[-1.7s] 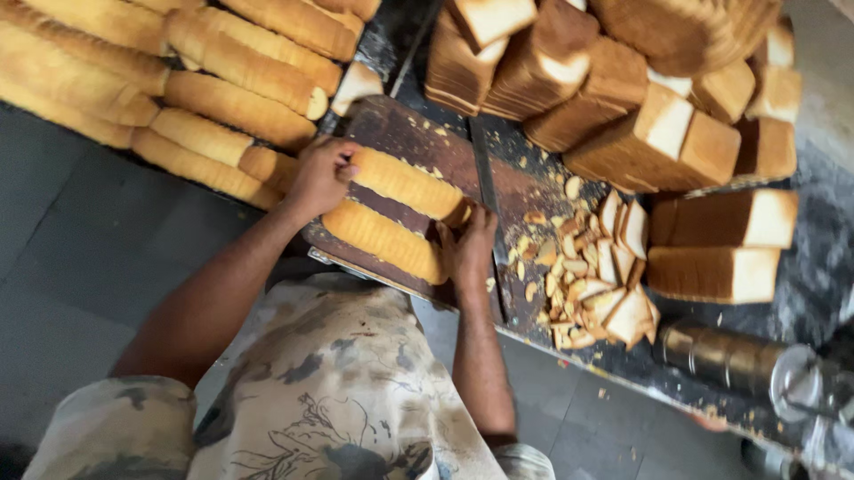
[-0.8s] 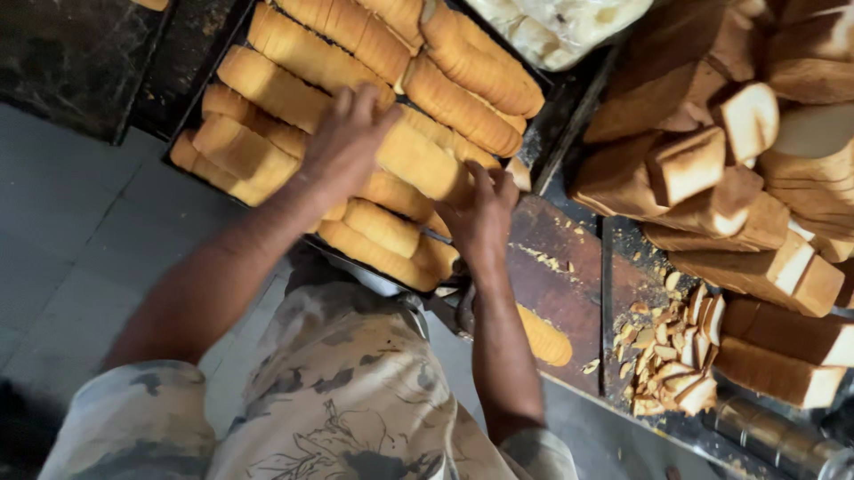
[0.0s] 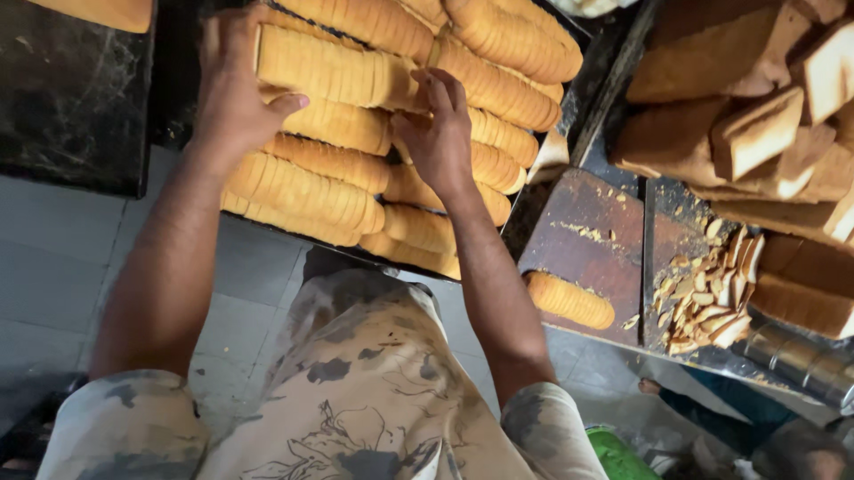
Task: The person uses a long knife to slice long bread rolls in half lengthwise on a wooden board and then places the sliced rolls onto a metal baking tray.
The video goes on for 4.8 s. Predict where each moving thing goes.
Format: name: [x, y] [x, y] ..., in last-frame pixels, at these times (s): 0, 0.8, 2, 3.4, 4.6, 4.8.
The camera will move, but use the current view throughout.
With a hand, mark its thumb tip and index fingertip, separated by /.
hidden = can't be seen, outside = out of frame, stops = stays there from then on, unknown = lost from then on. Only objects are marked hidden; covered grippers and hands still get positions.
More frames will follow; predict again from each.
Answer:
sliced bread roll: [340, 72] [336, 105] stops
sliced bread roll: [570, 300] [598, 311] [575, 303] [570, 296] [549, 290] [545, 280]
long knife: [649, 256] [655, 250] [580, 284] [543, 255] [656, 264] [656, 264]
left hand: [305, 100]/[263, 12] [557, 294]/[573, 275] [542, 288]/[545, 276] [535, 284]/[532, 280] [539, 314]/[560, 281] [529, 298]/[553, 270]
right hand: [397, 120]/[414, 75] [648, 319]/[661, 313] [545, 353]/[543, 352] [509, 338]/[517, 336] [581, 343]/[604, 308] [573, 334]/[598, 300]

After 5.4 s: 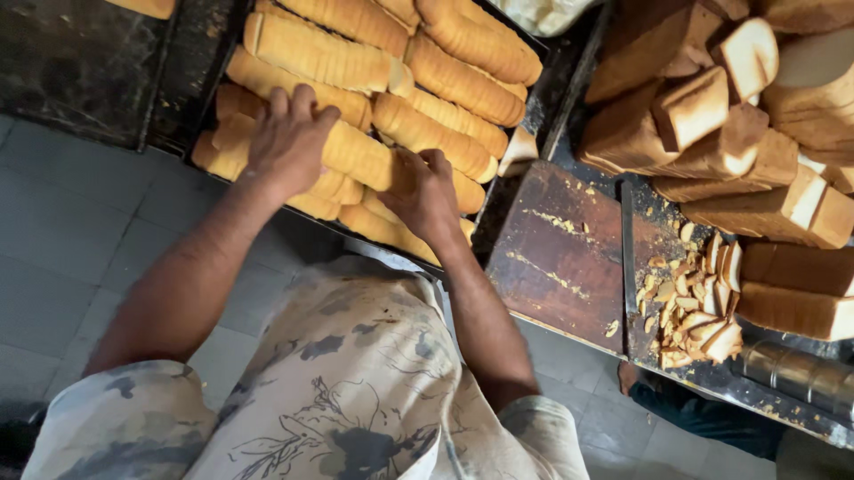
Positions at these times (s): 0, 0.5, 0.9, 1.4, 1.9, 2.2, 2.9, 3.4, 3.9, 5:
sliced bread roll: [350, 151] [314, 125] [317, 127] [362, 170] stops
left hand: [325, 166]/[335, 115] [286, 140]/[270, 76] [268, 131]/[227, 65] outside outside outside outside outside outside outside
right hand: [383, 197]/[403, 149] [343, 165]/[359, 125] [343, 152]/[350, 119] [75, 25]/outside [61, 22]/outside [56, 20]/outside [66, 26]/outside [66, 27]/outside [66, 25]/outside outside

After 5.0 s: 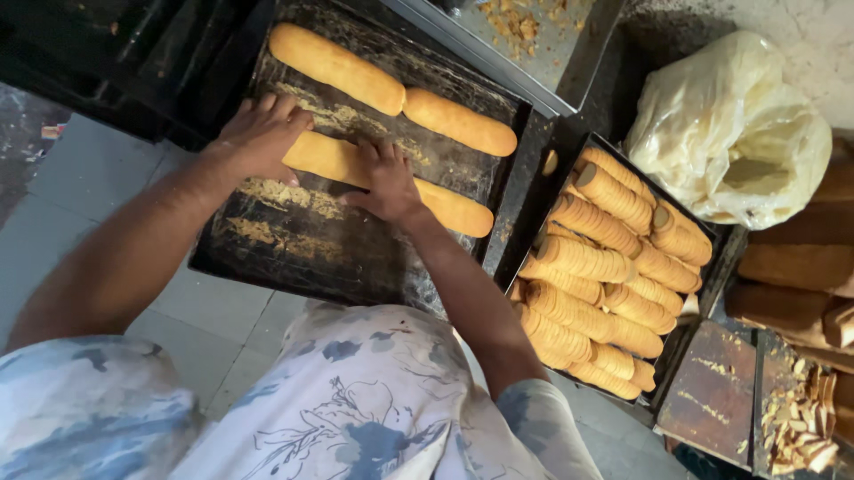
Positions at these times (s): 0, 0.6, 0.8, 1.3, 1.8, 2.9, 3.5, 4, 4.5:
long knife: [758, 400] [758, 400] [758, 400] [758, 400] [758, 400] [758, 400] [758, 400] [738, 388] [717, 388]
long golden bread roll: [310, 152] [314, 158] [314, 157] [303, 171] [328, 175] outside [710, 479] [688, 447] [667, 474]
long golden bread roll: [438, 207] [438, 207] [438, 207] [434, 208] [443, 222] outside outside [740, 458] [717, 468]
left hand: [290, 188]/[307, 120] [294, 195]/[315, 128] [295, 191]/[316, 127] [304, 198]/[318, 167] [337, 199]/[336, 163] [664, 475]/[660, 469] [723, 459]/[724, 463] [692, 428]/[698, 419] [661, 468]/[675, 438]
right hand: [343, 204]/[361, 143] [339, 200]/[359, 141] [345, 201]/[360, 144] [429, 236]/[425, 186] [431, 238]/[440, 210] outside outside [755, 458]/[765, 450] [722, 473]/[719, 456]

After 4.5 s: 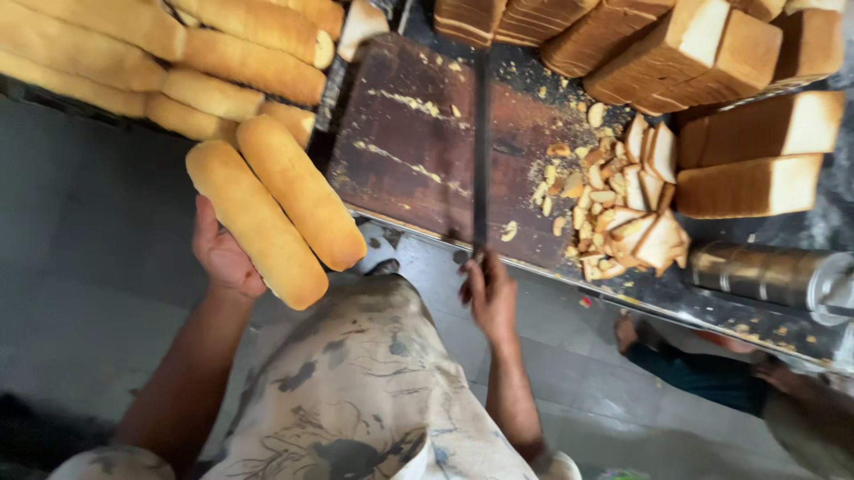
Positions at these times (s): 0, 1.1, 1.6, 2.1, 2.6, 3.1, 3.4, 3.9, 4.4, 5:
long knife: [480, 167] [525, 209] [520, 203] [510, 197] [487, 203] [480, 200] [499, 195] [475, 182] [471, 185] [466, 191]
long golden bread roll: [256, 224] [439, 152] [423, 137] [428, 150] [433, 150] [429, 157] [422, 152] [414, 147] stops
long golden bread roll: [302, 192] [447, 181] [435, 181] [430, 187] [414, 184] [416, 193] [411, 189] [404, 186] stops
left hand: [196, 197]/[253, 168] [466, 160]/[468, 158] [457, 189]/[459, 122] [453, 215]/[475, 145] [401, 204]/[418, 126] [401, 211]/[401, 128] [462, 194]/[462, 149] [472, 179]/[476, 158] stops
right hand: [471, 267]/[474, 250] [480, 282]/[504, 268] [483, 276]/[502, 260] [472, 273]/[489, 258] [452, 268]/[470, 252] [451, 262]/[471, 248] [470, 260]/[475, 259] [449, 250]/[454, 253] [443, 255]/[452, 253] [436, 262]/[448, 260]

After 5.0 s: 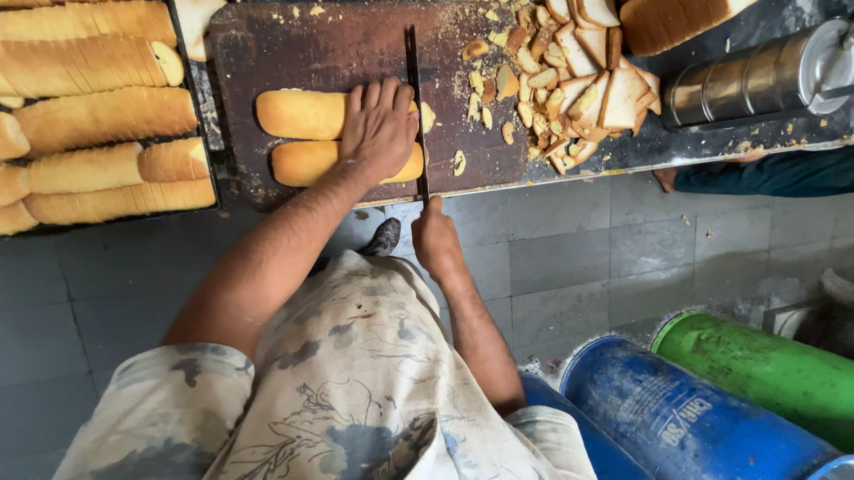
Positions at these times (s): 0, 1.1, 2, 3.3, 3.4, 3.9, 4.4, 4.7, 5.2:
long knife: [420, 131] [441, 154] [421, 137] [417, 127] [423, 116] [421, 172] [416, 162] [414, 174] [409, 125]
long golden bread roll: [335, 115] [358, 114] [340, 125] stops
long golden bread roll: [347, 163] [369, 162] [351, 171] stops
left hand: [416, 119]/[410, 96] [431, 116]/[415, 94] [410, 123]/[404, 105] [407, 119]/[403, 105] [404, 115]/[400, 104] [404, 116]/[398, 100] [405, 115]/[398, 103] [403, 113]/[396, 101] [395, 115]/[389, 102]
right hand: [422, 221]/[433, 213] [432, 224]/[439, 222] [426, 230]/[436, 227] [419, 212]/[428, 208] [424, 210]/[435, 208] [423, 254]/[434, 249] [417, 248]/[427, 245] [414, 253]/[426, 247] [419, 219]/[432, 216]

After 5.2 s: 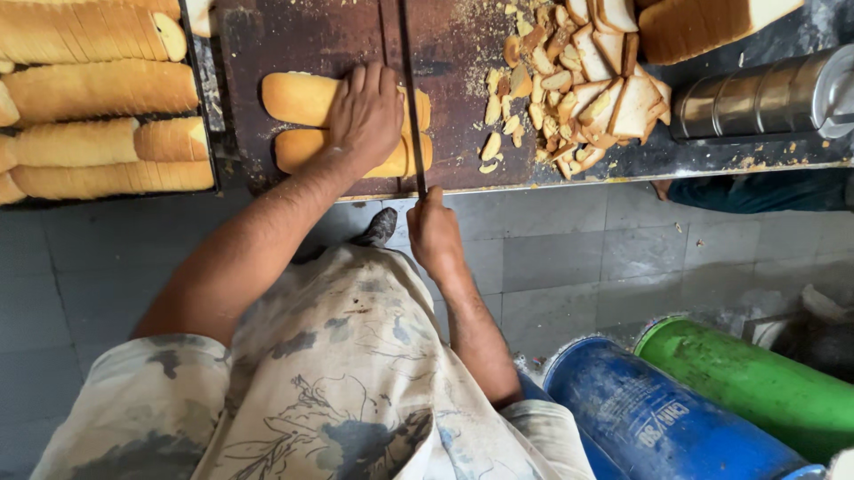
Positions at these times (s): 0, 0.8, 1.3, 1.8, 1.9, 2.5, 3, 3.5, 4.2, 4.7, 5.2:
long knife: [412, 109] [414, 156] [411, 165] [411, 112] [411, 117] [405, 145] [405, 142] [407, 126] [406, 130] [406, 113] [401, 141]
long golden bread roll: [343, 103] [347, 103] [349, 104] [355, 106] [354, 103] [347, 103] [353, 104] [358, 102] [360, 101] [362, 95] [359, 103]
long golden bread roll: [354, 152] [357, 153] [357, 155] [363, 155] [362, 153] [357, 153] [361, 153] [367, 151] [367, 150] [370, 144] [367, 153]
left hand: [398, 97]/[393, 84] [404, 97]/[396, 84] [404, 96]/[394, 83] [398, 98]/[390, 78] [399, 99]/[391, 83] [394, 96]/[388, 83] [400, 94]/[393, 82] [393, 93]/[385, 80] [397, 91]/[391, 75] [393, 90]/[391, 70] [379, 98]/[377, 78]
right hand: [416, 208]/[430, 205] [412, 244]/[424, 236] [411, 250]/[422, 241] [408, 205]/[421, 199] [409, 220]/[422, 213] [407, 230]/[419, 224] [401, 229]/[413, 222] [405, 221]/[418, 215] [402, 220]/[413, 216] [403, 206]/[415, 196] [400, 232]/[414, 223]

